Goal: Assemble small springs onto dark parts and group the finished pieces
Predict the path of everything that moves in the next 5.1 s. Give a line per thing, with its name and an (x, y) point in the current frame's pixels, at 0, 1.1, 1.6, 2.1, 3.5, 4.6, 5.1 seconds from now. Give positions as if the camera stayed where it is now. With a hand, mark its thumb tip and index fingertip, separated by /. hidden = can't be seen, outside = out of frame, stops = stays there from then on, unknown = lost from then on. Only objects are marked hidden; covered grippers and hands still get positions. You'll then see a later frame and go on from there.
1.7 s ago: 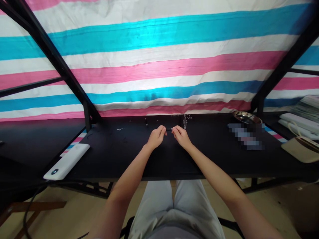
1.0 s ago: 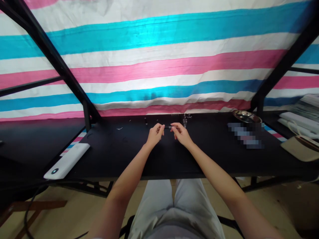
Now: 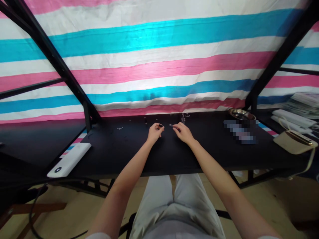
small black cylindrical part: (160, 125) (178, 125) (178, 126) (178, 126) hidden hidden hidden
small translucent spring sleeve: (171, 125) (184, 127) (184, 126) (184, 125) hidden hidden hidden
small black cylindrical part: (146, 121) (146, 121) (146, 121) (145, 121) (169, 128) (166, 127) (166, 129)
left hand: (164, 127)/(162, 127) (179, 129)/(177, 129) (173, 133)/(170, 132) (149, 121)/(143, 120) (170, 128)/(168, 129) (164, 124)/(163, 132) (164, 125)/(161, 134)
right hand: (174, 129)/(172, 127) (184, 129)/(184, 129) (182, 127)/(185, 127) (186, 122)/(187, 123) (174, 127)/(175, 133) (172, 130)/(171, 129) (173, 132)/(170, 130)

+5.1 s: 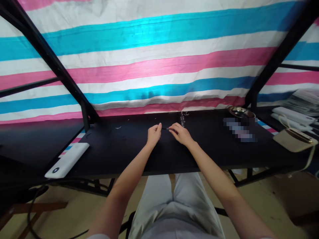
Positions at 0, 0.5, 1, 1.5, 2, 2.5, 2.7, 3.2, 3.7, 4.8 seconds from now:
small black cylindrical part: (163, 128) (165, 127) (173, 127) (177, 127) (176, 128) (176, 129) (174, 129) (175, 129) (175, 125) (177, 125)
small translucent spring sleeve: (168, 129) (170, 128) (183, 127) (183, 128) (183, 129) (185, 129) (184, 129) (185, 129) (183, 126) (180, 125)
left hand: (162, 124)/(159, 133) (168, 129)/(167, 128) (176, 129)/(173, 129) (178, 129)/(176, 128) (179, 131)/(174, 129) (178, 133)/(175, 129) (177, 133)/(174, 129) (177, 133)/(175, 127) (178, 126)/(176, 127) (180, 127)/(179, 126)
right hand: (171, 131)/(168, 129) (172, 131)/(170, 129) (184, 128)/(183, 128) (183, 130)/(184, 131) (182, 130)/(185, 128) (186, 132)/(185, 130) (187, 132)/(185, 130) (187, 132)/(185, 130) (182, 129)/(183, 131) (180, 129)/(179, 126)

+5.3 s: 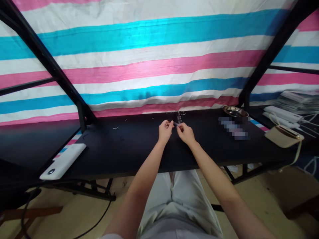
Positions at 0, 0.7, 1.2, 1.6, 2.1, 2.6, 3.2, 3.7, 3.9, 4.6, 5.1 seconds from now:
small black cylindrical part: (173, 123) (172, 122) (173, 124) (170, 121) (170, 121) (171, 122) (171, 122) (142, 118) (137, 120) stops
left hand: (173, 122)/(173, 123) (176, 123)/(175, 125) (173, 121)/(172, 125) (167, 119)/(168, 124) (169, 120)/(169, 123) (169, 120)/(170, 124) (177, 123)/(175, 124) (146, 121)/(143, 121) (140, 123)/(137, 121) (148, 124)/(145, 125) (176, 126)/(172, 124)
right hand: (178, 128)/(178, 128) (178, 127)/(178, 129) (177, 126)/(177, 128) (179, 124)/(178, 127) (178, 125)/(177, 127) (178, 125)/(177, 128) (178, 126)/(175, 123) (178, 127)/(176, 121) (179, 127)/(176, 121) (183, 127)/(184, 124) (178, 128)/(182, 126)

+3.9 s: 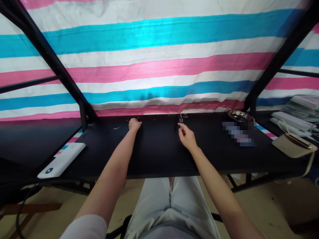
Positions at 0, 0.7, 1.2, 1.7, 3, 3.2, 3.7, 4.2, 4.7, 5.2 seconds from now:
small black cylindrical part: hidden hidden (175, 127) (168, 126) (172, 126) (171, 126) (164, 125) (164, 125) (165, 126) (168, 128)
small translucent spring sleeve: hidden hidden hidden hidden hidden (182, 129) (184, 125) (173, 127) stops
left hand: (141, 124)/(138, 122) (149, 126)/(145, 126) (178, 129)/(174, 127) (172, 126)/(170, 127) (176, 128)/(175, 128) (175, 128)/(174, 128) (169, 126)/(167, 127) (167, 125)/(166, 125) (168, 125)/(167, 126) (171, 128)/(170, 127)
right hand: (180, 131)/(178, 124) (185, 130)/(186, 128) (180, 131)/(183, 129) (183, 131)/(182, 132) (182, 131)/(183, 131) (183, 130)/(184, 130) (186, 128)/(187, 128) (178, 129)/(177, 129) stops

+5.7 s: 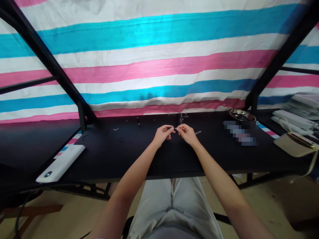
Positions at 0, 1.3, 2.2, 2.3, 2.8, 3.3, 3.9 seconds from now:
small black cylindrical part: (171, 128) (173, 127) (154, 123) (148, 121) (143, 122) stops
left hand: (173, 128)/(173, 128) (172, 127)/(170, 126) (157, 125)/(155, 126) (151, 124)/(149, 125) (144, 123)/(143, 124) (144, 123)/(142, 123) (157, 127)/(155, 129)
right hand: (177, 129)/(177, 130) (177, 130)/(178, 129) (176, 133)/(174, 131) (175, 133)/(173, 131) (175, 133)/(174, 133) (176, 134)/(174, 133) (195, 126)/(194, 127)

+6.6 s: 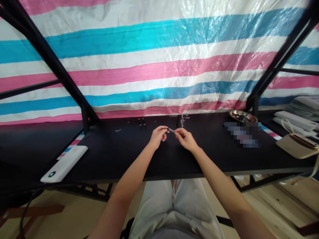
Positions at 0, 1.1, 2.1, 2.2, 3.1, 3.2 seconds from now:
small black cylindrical part: (166, 129) (169, 133) (152, 123) (151, 123) stops
left hand: (168, 130)/(167, 128) (174, 135)/(174, 132) (153, 125)/(153, 125) (152, 125)/(151, 124) stops

